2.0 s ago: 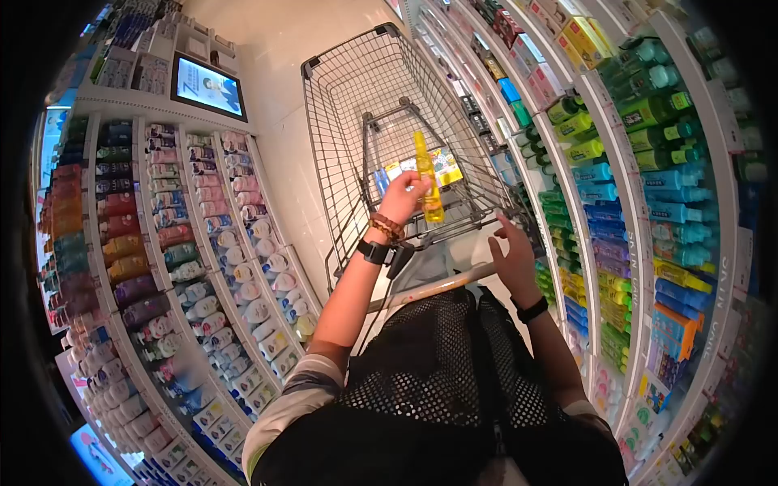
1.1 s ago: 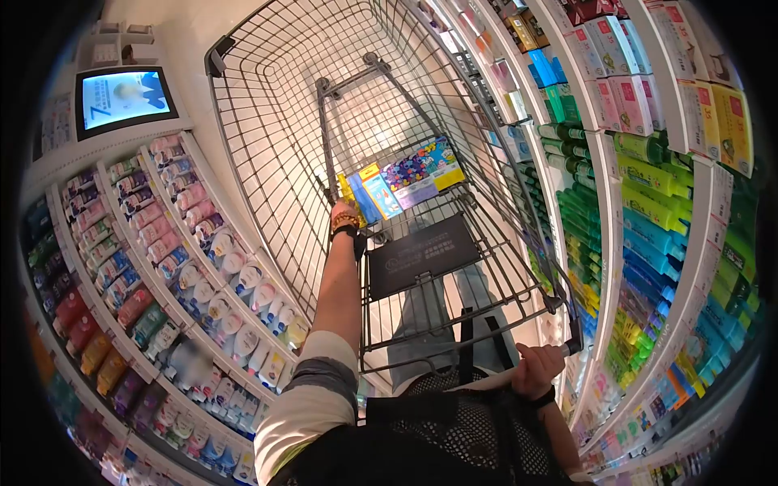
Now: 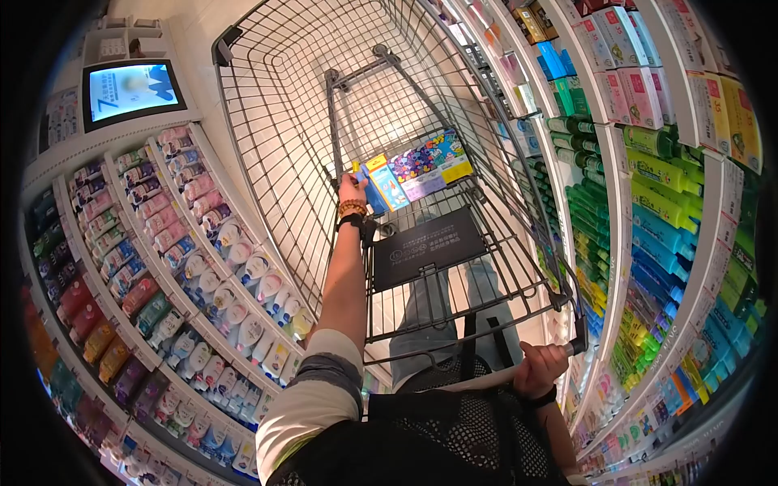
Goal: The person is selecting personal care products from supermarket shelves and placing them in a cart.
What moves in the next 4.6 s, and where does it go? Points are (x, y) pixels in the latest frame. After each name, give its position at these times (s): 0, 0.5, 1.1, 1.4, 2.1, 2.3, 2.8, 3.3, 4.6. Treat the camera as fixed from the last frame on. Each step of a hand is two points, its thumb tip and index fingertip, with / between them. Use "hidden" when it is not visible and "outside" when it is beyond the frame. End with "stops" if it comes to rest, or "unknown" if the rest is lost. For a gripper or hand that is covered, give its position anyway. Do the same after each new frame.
wire shopping cart: (391, 164) (390, 166) (391, 163) (394, 161) (410, 162) (418, 160) (475, 188) (457, 223) (392, 200)
yellow spray bottle: (698, 389) (698, 389) (698, 389) (698, 389) (698, 389) (698, 389) (698, 389) (698, 389) (339, 194)
left hand: (364, 175)/(357, 177) (366, 176)/(360, 179) (363, 186)/(357, 183) (368, 183)/(362, 184) (374, 200)/(373, 200) (374, 201)/(373, 199) (359, 207)/(365, 203) (416, 265)/(418, 245) (348, 199)/(344, 205)
right hand: (526, 360)/(526, 342) (524, 361)/(524, 343) (523, 360)/(524, 342) (526, 360)/(526, 343) (530, 358)/(529, 342) (532, 357)/(531, 341) (543, 355)/(547, 343) (706, 378)/(711, 380) (536, 362)/(536, 346)

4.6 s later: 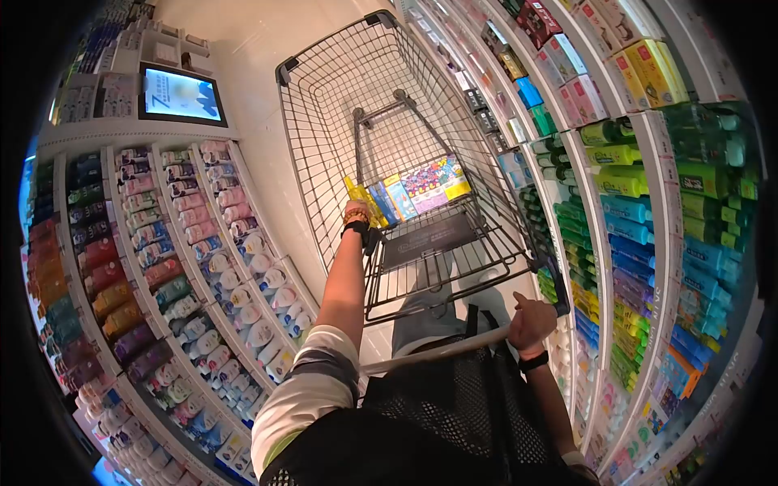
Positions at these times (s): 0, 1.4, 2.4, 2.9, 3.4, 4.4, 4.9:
wire shopping cart: (401, 182) (409, 160) (417, 171) (417, 171) (417, 171) (406, 171) (400, 164)
yellow spray bottle: (359, 200) (375, 204) stops
teal spray bottle: (706, 301) (706, 301) (706, 301) (697, 350) (642, 395) (362, 191) (360, 198)
left hand: (366, 207)/(362, 212) (378, 211)/(375, 206) (391, 196)/(392, 186) (543, 322)/(556, 299) (619, 419)/(647, 381) (372, 197)/(361, 199) (370, 207)/(365, 213)
right hand: (523, 317)/(521, 300) (521, 314)/(519, 297) (695, 327)/(704, 331) (684, 353)/(701, 363) (663, 394)/(668, 371) (520, 323)/(522, 305) (517, 316)/(515, 300)

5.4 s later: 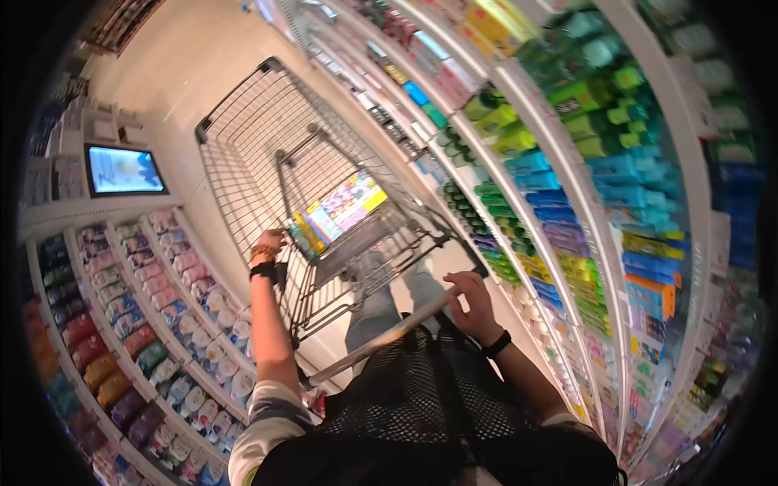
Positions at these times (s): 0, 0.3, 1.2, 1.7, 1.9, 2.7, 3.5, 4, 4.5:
wire shopping cart: (322, 209) (296, 221) (296, 221) (296, 221) (296, 229) (278, 212) (236, 193) stops
teal spray bottle: (613, 188) (613, 188) (551, 314) (356, 266) (276, 249) (265, 252) (230, 236) stops
light blue spray bottle: (601, 169) (601, 169) (601, 169) (601, 169) (601, 169) (601, 169) (601, 169) (512, 188) (259, 173)
left hand: (261, 253)/(261, 245) (321, 258)/(321, 247) (541, 360)/(558, 315) (353, 295)/(330, 277) (287, 263)/(270, 263) (272, 260)/(270, 261) (347, 246)/(336, 235) (403, 192)/(405, 190) (236, 182)/(233, 175)
right hand: (445, 288)/(443, 270) (610, 220)/(633, 213) (593, 311)/(587, 284) (404, 316)/(414, 279) (384, 324)/(381, 303) (350, 323)/(355, 322) (602, 164)/(626, 169) (541, 161)/(532, 157) (307, 205)/(309, 180)

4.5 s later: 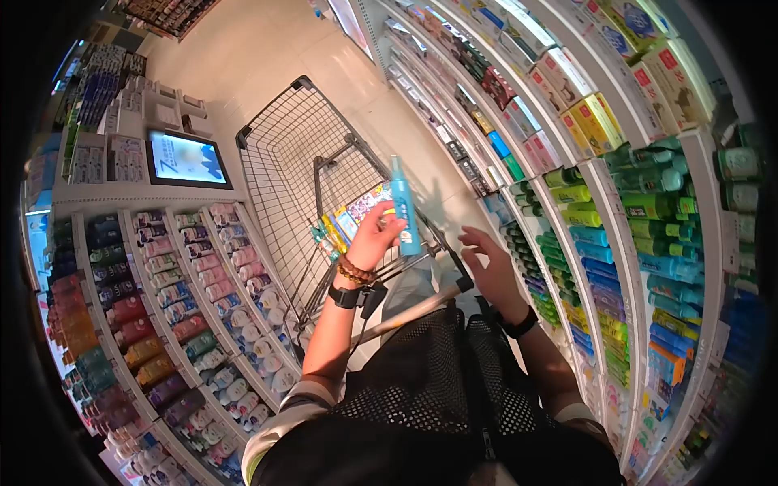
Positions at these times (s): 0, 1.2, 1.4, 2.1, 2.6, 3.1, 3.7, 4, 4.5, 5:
wire shopping cart: (340, 204) (367, 169) (348, 194) (348, 194) (348, 194) (348, 194) (339, 175) (335, 159) (377, 149) (384, 229)
light blue spray bottle: (404, 211) (369, 157) stops
light blue spray bottle: (655, 242) (655, 242) (655, 242) (655, 242) (647, 299) (542, 276) (353, 173) (363, 165) (363, 157) (363, 157)
left hand: (380, 216)/(376, 206) (375, 180)/(373, 180) (384, 189)/(387, 190) (487, 237)/(493, 227) (536, 262)/(542, 250) (558, 308)/(565, 289) (356, 172)/(350, 173) (368, 166)/(362, 171) (357, 205)/(359, 206) (421, 236)/(422, 231)
right hand: (459, 267)/(462, 242) (439, 256)/(436, 237) (489, 245)/(491, 225) (684, 277)/(695, 277) (660, 326)/(677, 329) (598, 274)/(600, 251) (440, 256)/(439, 238) (441, 253)/(436, 238) (467, 236)/(466, 219) (674, 264)/(685, 274)

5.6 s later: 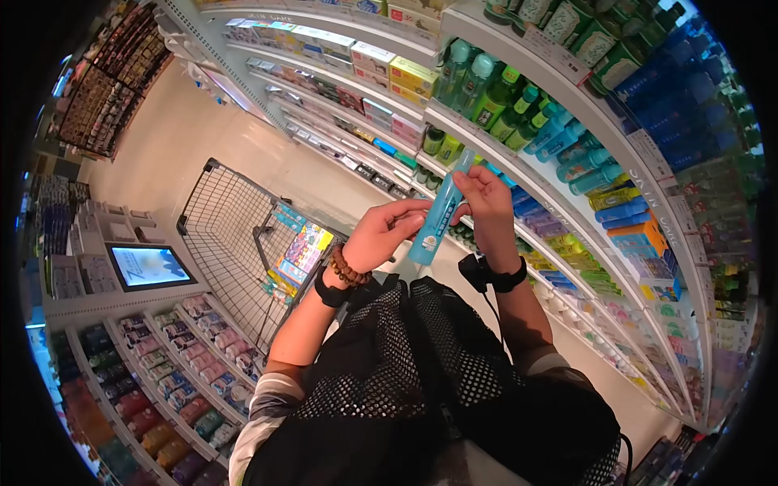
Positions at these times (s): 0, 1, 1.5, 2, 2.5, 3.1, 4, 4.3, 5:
wire shopping cart: (270, 249) (250, 220) (255, 211) (259, 224) (259, 224) (259, 224) (254, 225) (251, 223) (257, 237)
light blue spray bottle: (439, 215) (280, 221) (270, 214) stops
slim green glass bottle: (529, 128) (529, 128) (529, 128) (529, 128) (540, 124) (380, 187) (274, 232) (273, 224) (266, 219)
left hand: (424, 220)/(432, 203) (288, 228)/(285, 233) (281, 236)/(283, 236) (294, 223)/(301, 221) (330, 210)/(336, 206) (392, 214)/(394, 189) (278, 227)/(274, 234) (277, 228)/(274, 230) (278, 215)/(283, 211)
right hand: (459, 174)/(454, 178) (345, 248)/(342, 228) (332, 231)/(328, 213) (514, 128)/(529, 128) (539, 128)/(551, 129) (386, 160)/(392, 147) (343, 238)/(334, 223) (338, 229)/(327, 214) (493, 127)/(511, 121)

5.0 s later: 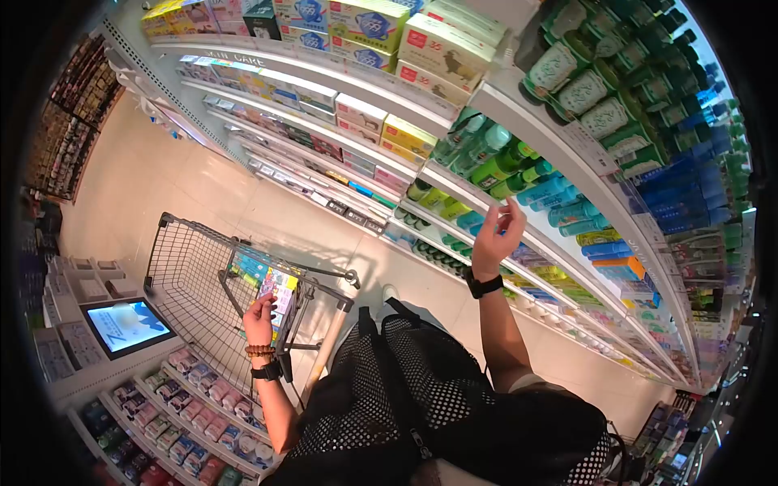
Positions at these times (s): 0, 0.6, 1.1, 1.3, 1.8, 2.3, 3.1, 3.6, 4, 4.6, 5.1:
wire shopping cart: (243, 298) (243, 298) (243, 298) (243, 298) (235, 302) (234, 288) (236, 307) (236, 307) (236, 307) (236, 307) (221, 308)
slim green glass bottle: (517, 182) (534, 226) (399, 282) (320, 301) (237, 302) (244, 285) (239, 292) stops
large green glass bottle: (501, 166) (501, 166) (501, 166) (501, 166) (501, 166) (501, 166) (501, 166) (500, 167) (521, 207) (343, 309) (217, 311)
left hand: (267, 300)/(271, 293) (379, 252)/(381, 237) (396, 300)/(399, 269) (327, 317)/(318, 292) (238, 299)/(236, 305) (251, 289)/(248, 293) (271, 316)/(276, 308) (307, 323)/(307, 310) (326, 321)/(327, 306) (346, 357)/(334, 319) (223, 310)/(217, 314)
right hand: (491, 201)/(509, 192) (520, 233)/(537, 221) (396, 239)/(406, 245) (316, 266)/(315, 263) (309, 335)/(304, 328) (312, 329)/(303, 321) (500, 171)/(529, 165) (524, 155)/(545, 146) (532, 238)/(543, 228) (318, 305)/(321, 286) (295, 337)/(299, 333)

